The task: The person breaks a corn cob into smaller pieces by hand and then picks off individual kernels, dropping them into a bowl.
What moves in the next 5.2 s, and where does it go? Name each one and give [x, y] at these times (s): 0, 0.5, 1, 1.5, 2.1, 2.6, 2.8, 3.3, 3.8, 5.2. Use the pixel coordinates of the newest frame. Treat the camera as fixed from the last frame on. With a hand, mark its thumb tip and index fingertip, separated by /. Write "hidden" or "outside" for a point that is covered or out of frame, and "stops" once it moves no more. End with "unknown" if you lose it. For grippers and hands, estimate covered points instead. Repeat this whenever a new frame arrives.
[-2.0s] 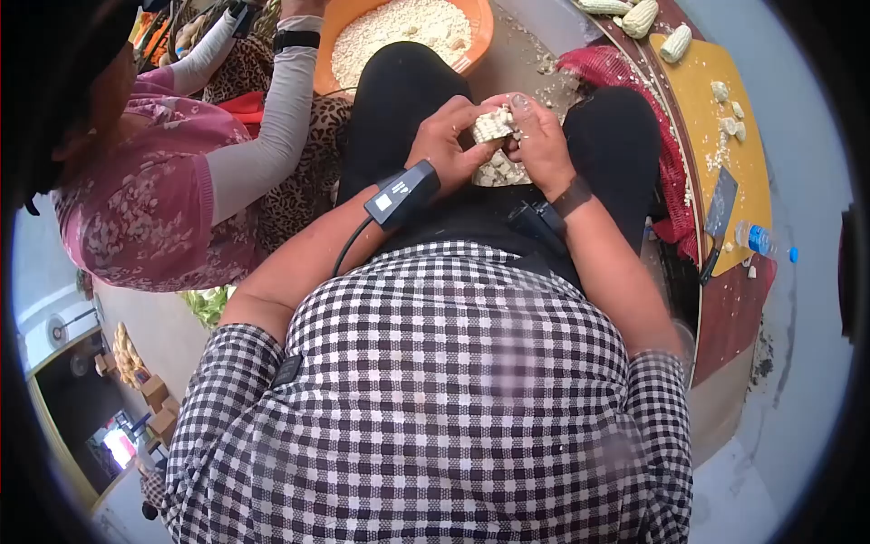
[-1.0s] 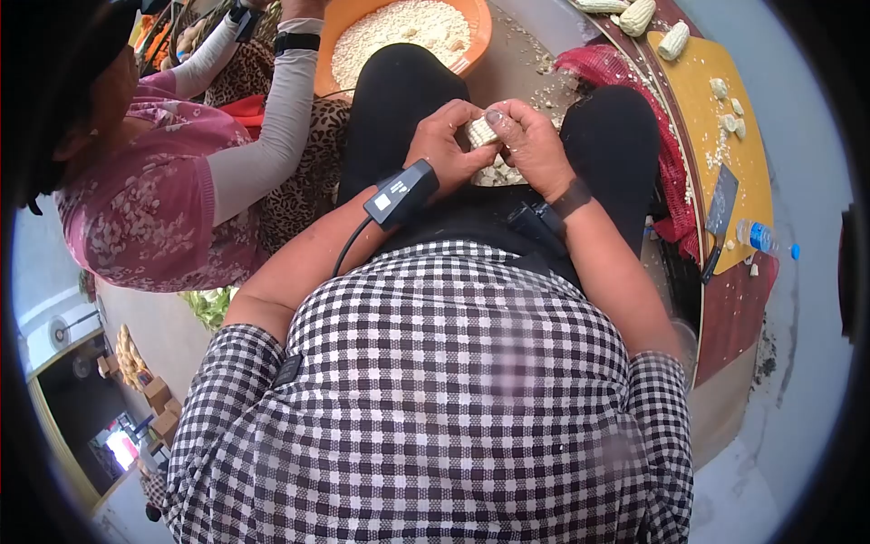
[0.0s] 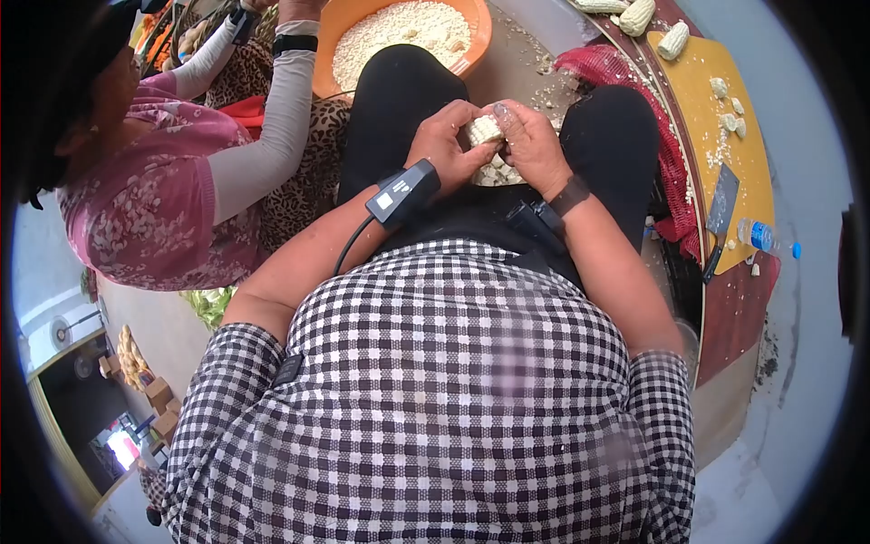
thick white corn cob chunk: [484, 131] [485, 132] [487, 125] [481, 122] [479, 126] [481, 145] [479, 148] [486, 161] [537, 176] [573, 163]
left hand: [490, 145]/[485, 125] [490, 145]/[485, 123] [490, 141]/[486, 112] [488, 136]/[486, 111] [484, 143]/[486, 117] [481, 164]/[490, 138] [480, 168]/[487, 140] [491, 181]/[493, 153] [544, 195]/[537, 170] [582, 184]/[577, 154]
right hand: [499, 107]/[486, 121] [499, 104]/[483, 117] [505, 104]/[487, 112] [503, 107]/[486, 110] [510, 119]/[504, 120] [504, 139]/[500, 130] [505, 145]/[499, 136] [522, 155]/[520, 155] [561, 163]/[548, 170] [603, 147]/[585, 145]

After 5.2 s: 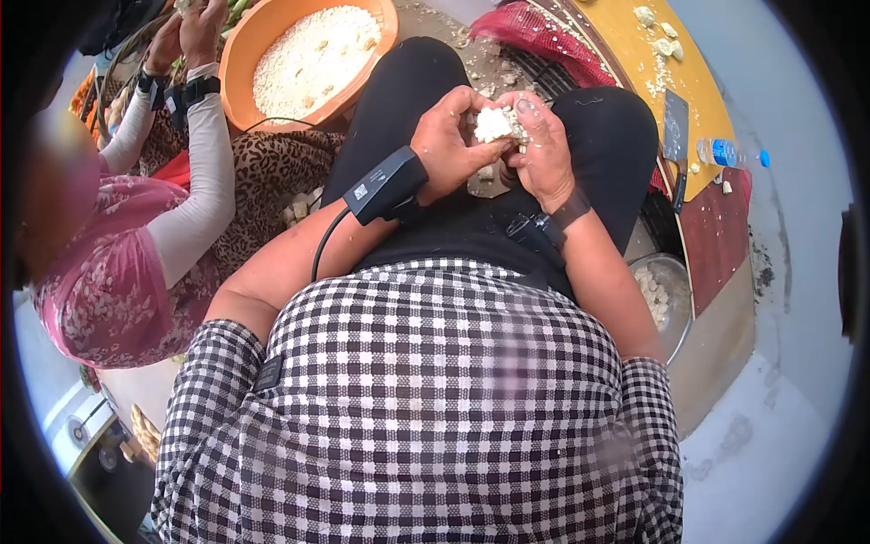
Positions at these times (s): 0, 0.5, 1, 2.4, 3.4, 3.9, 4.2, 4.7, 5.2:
thick white corn cob chunk: [495, 125] [480, 122] [482, 126] [478, 125] [464, 132] [468, 128] [435, 121] [408, 102] [391, 97]
handful of white corn kernels: [522, 140] [508, 138] hidden [503, 129] [500, 143] [499, 150] [473, 136] outside hidden
left hand: [509, 144]/[497, 115] [492, 143]/[481, 117] [492, 145]/[478, 122] [485, 143]/[475, 119] [470, 152]/[468, 127] [469, 153]/[467, 125] [432, 145]/[429, 116] [419, 117]/[417, 93] [402, 113]/[400, 87]
right hand: [523, 101]/[503, 104] [508, 98]/[492, 104] [495, 107]/[485, 117] [504, 93]/[481, 103] [480, 116]/[467, 115] [493, 106]/[472, 112] [463, 96]/[447, 103] outside outside

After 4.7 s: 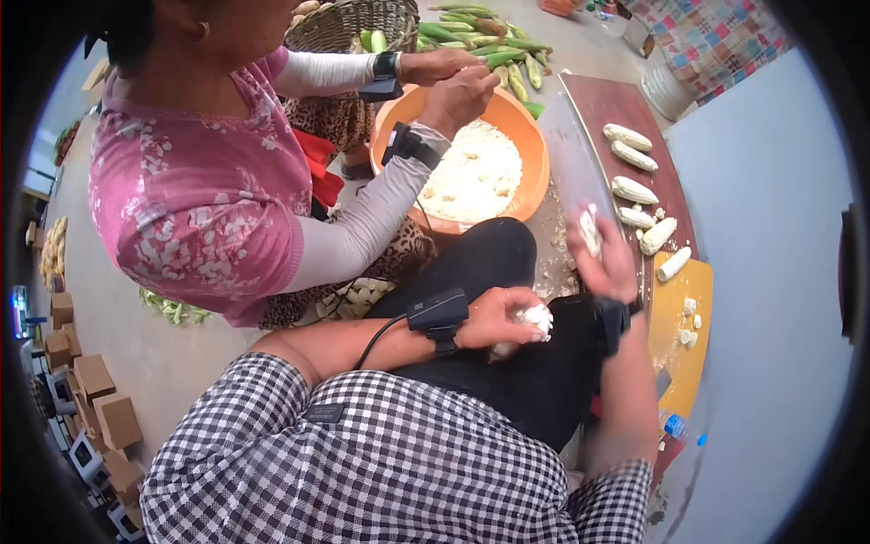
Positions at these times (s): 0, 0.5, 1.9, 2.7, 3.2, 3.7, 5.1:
thick white corn cob chunk: [537, 321] [530, 307] [518, 300] stops
left hand: [537, 336]/[545, 318] [528, 323]/[537, 304] [519, 318]/[523, 297] [520, 317]/[518, 301] [520, 317]/[518, 302] [520, 320]/[520, 304] [522, 308]/[527, 303]
right hand: [599, 214]/[585, 206] [556, 141]/[546, 145] [540, 291]/[532, 296] [539, 294]/[524, 295] [536, 288]/[519, 295] [544, 290]/[525, 294] [573, 321]/[566, 315]

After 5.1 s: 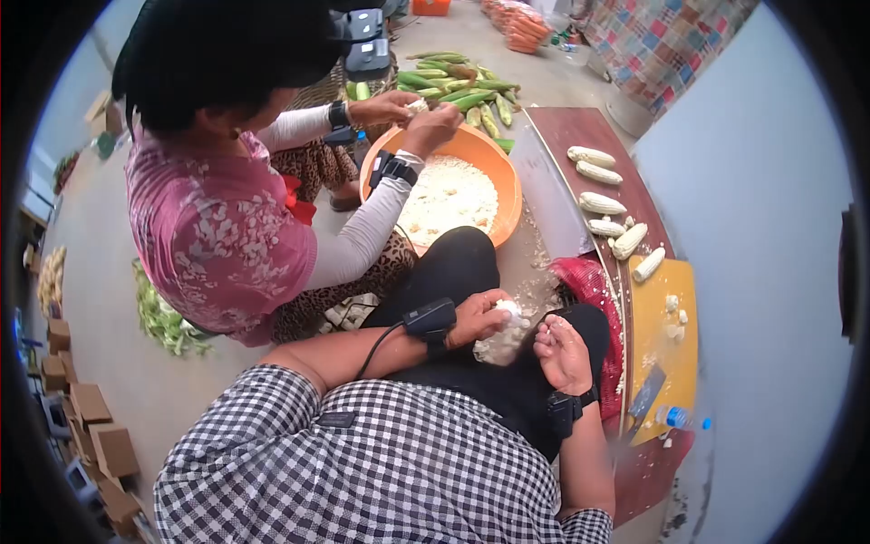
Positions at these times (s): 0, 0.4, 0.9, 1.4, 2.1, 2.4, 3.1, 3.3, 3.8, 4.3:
thick white corn cob chunk: [507, 313] [501, 306] [500, 310] [536, 350] [561, 368] [608, 428] [532, 542] outside hidden hidden
left hand: [509, 316]/[514, 311] [500, 306]/[508, 305] [505, 322]/[509, 308] [511, 310]/[527, 328] [476, 202]/[488, 206] [468, 202]/[473, 196] [556, 278]/[564, 277] [556, 282]/[565, 284] [545, 276]/[555, 279] [554, 296]/[562, 298]
right hand: [557, 324]/[550, 319] [535, 179]/[536, 170] [523, 319]/[510, 315] [545, 350]/[532, 347] [572, 367]/[562, 359] [617, 433]/[609, 426] outside/[533, 539] outside outside outside

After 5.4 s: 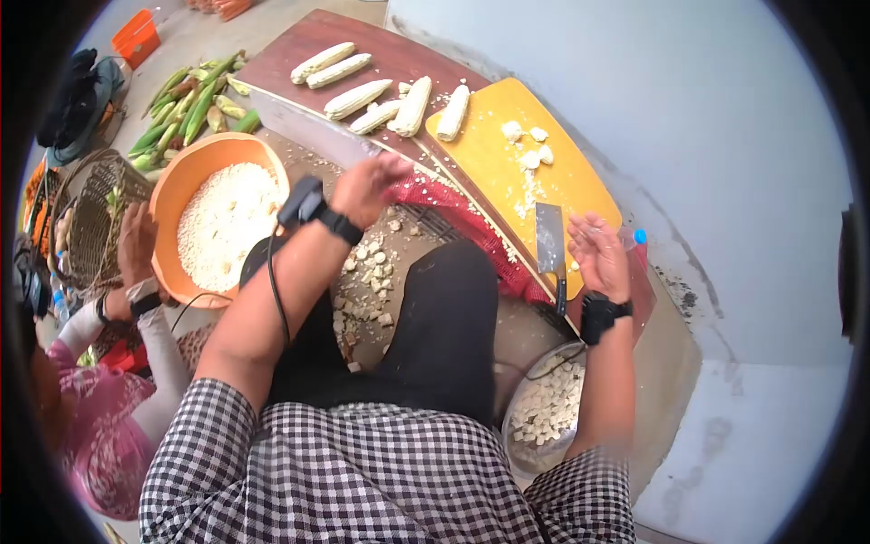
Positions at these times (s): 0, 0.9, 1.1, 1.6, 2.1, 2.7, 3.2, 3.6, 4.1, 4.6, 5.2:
thin round white corn cob slice: [538, 133] [538, 133] [538, 133] [538, 133] [524, 142] [492, 162] [364, 299] [322, 350] [336, 325] [322, 322] [296, 299]
left hand: [388, 159]/[399, 157] [412, 183]/[423, 184] [418, 185]/[427, 186] [422, 191]/[432, 192] [410, 191]/[420, 192] [413, 182]/[426, 183] [352, 313]/[360, 289] [309, 371]/[314, 341] [337, 355]/[334, 319] [325, 346]/[321, 308] [303, 314]/[299, 291]
right hand: [591, 227]/[588, 214] [547, 160]/[545, 144] [552, 155]/[553, 140] [526, 152]/[530, 138] [550, 140]/[546, 131] [487, 170]/[486, 143] [371, 322]/[364, 289] [329, 357]/[321, 347] [353, 322]/[342, 318] [336, 317]/[329, 317] [361, 305]/[357, 303]

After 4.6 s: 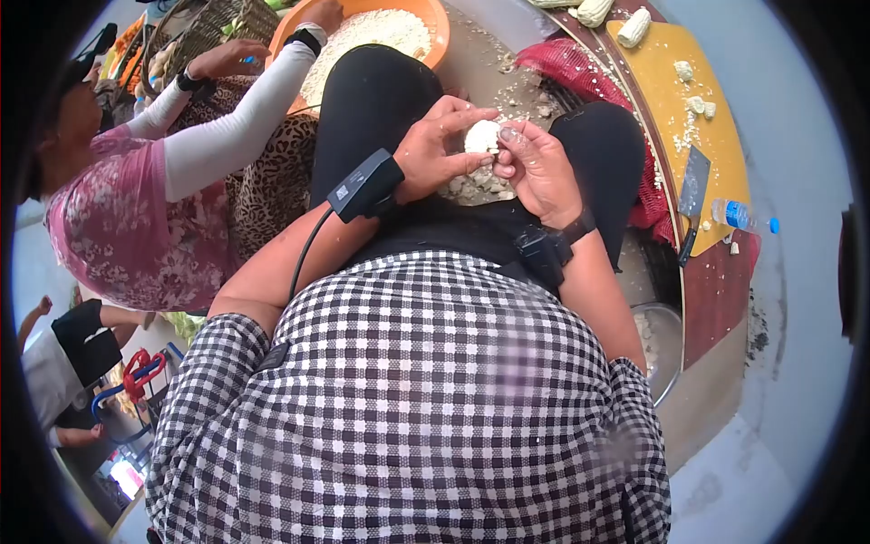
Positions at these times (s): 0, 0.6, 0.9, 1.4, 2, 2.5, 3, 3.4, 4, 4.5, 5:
thin round white corn cob slice: [483, 139] [456, 109] [466, 119] [454, 128] [454, 131] [454, 148] [462, 163] [470, 160] [457, 134] [477, 153] [470, 148]
left hand: [484, 159]/[496, 116] [465, 121]/[465, 98] [471, 128]/[481, 107] [481, 141]/[482, 133] [474, 143]/[475, 140] [476, 152]/[476, 150] [479, 177]/[482, 167] [499, 165]/[493, 172] [456, 144]/[475, 114] [482, 174]/[490, 134] [475, 169]/[482, 132]
right hand: [511, 132]/[501, 131] [548, 127]/[545, 122] [522, 132]/[513, 124] [498, 135]/[493, 132] [496, 141]/[492, 140] [495, 151]/[491, 150] [538, 164]/[536, 165] [521, 152]/[521, 157] [496, 138]/[484, 143] [492, 151]/[489, 157] [498, 147]/[487, 149]

